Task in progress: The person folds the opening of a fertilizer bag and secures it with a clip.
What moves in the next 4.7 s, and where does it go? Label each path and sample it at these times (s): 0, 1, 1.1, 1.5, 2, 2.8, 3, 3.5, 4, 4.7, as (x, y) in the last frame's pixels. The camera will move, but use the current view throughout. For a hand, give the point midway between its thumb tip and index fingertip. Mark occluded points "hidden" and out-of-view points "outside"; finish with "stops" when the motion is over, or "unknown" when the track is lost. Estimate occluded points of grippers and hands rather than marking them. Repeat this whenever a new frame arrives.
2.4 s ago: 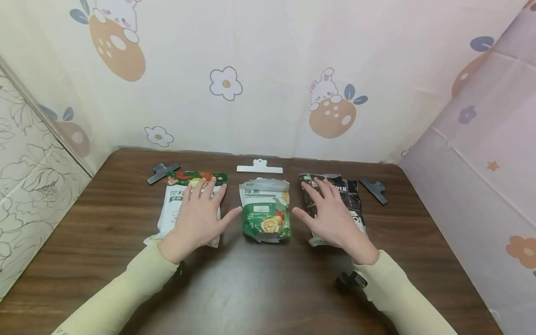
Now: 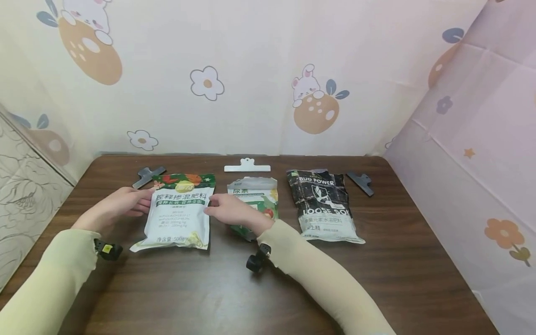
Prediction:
white fertilizer bag with green trim: (178, 211) (178, 211) (178, 211) (177, 211) (176, 208) (176, 201) (176, 199) stops
left hand: (161, 196) (163, 200) (163, 200) (163, 199) (162, 195) (157, 186) stops
right hand: (213, 204) (213, 200) (214, 199) (216, 196) (215, 194) (215, 188) (215, 188) (209, 187) stops

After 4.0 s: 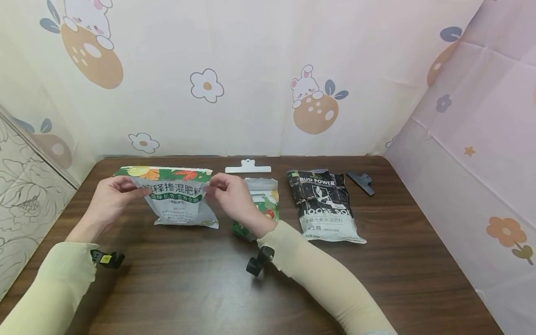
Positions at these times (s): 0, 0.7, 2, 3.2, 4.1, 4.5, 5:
left hand: (156, 186) (157, 185) (153, 173) stops
right hand: (212, 190) (211, 189) (215, 168) (159, 175) (171, 178) (187, 180) (199, 178)

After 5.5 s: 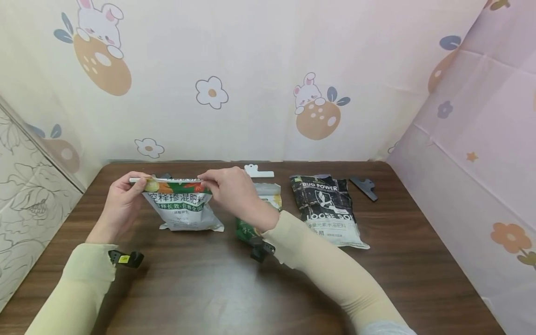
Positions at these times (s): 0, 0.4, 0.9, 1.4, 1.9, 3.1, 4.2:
black bag clip: (164, 176) (164, 176) (164, 176) (164, 176) (164, 176) (154, 172) (153, 157)
left hand: (153, 178) (146, 176) (142, 165) (154, 168) (155, 180) (152, 170) (157, 148)

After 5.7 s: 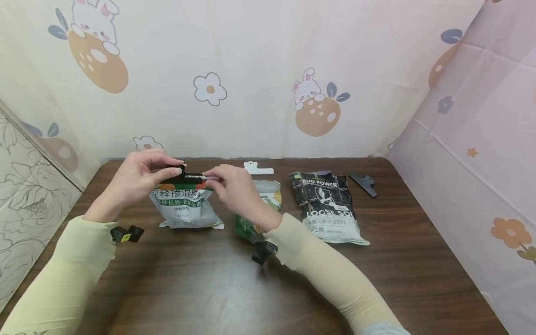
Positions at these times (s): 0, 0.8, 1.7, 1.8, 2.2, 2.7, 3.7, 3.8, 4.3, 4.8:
white fertilizer bag with green trim: (181, 203) (181, 203) (181, 200) (181, 200) (181, 199) (184, 197) (172, 207) stops
black bag clip: (181, 176) (177, 174) (176, 171) (176, 171) (178, 170) (186, 163) (180, 169) (180, 171) stops
left hand: (188, 169) (179, 169) (164, 199) (164, 199) (167, 197) (173, 194) (159, 199) (158, 200) (157, 201) (159, 192)
right hand: (210, 180) (211, 181) (212, 181) (211, 185) (208, 201) (210, 202) (194, 209) (193, 210) (194, 211) (200, 203)

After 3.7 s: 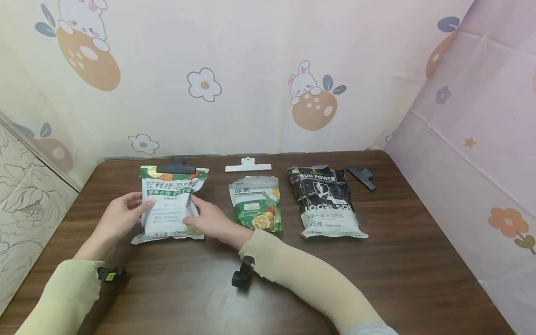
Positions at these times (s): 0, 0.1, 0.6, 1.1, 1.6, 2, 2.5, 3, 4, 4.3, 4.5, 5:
left hand: (156, 197) (156, 199) (154, 199) (156, 190) (180, 176) (222, 173) (235, 176) (236, 183) (235, 182) (237, 180) (235, 178) (232, 169)
right hand: (192, 207) (191, 207) (192, 208) (198, 201) (216, 185) (248, 174) (280, 173) (288, 180) (289, 179) (289, 180) (290, 178) (292, 170)

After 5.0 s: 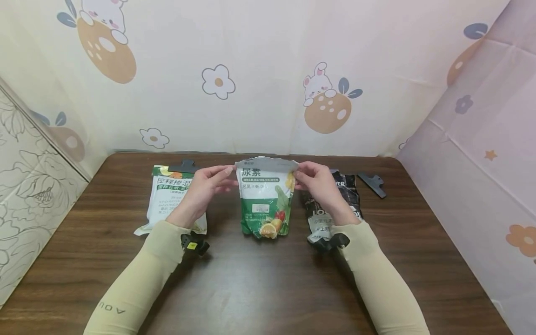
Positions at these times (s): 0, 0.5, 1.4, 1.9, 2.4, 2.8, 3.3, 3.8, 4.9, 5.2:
left hand: (241, 168) (239, 164) (244, 175) (249, 179) (249, 180) (248, 179) (247, 182) (246, 186) stops
right hand: (302, 173) (302, 168) (303, 176) (304, 175) (258, 178) (252, 179) (268, 186) (289, 190) (300, 176) (293, 167)

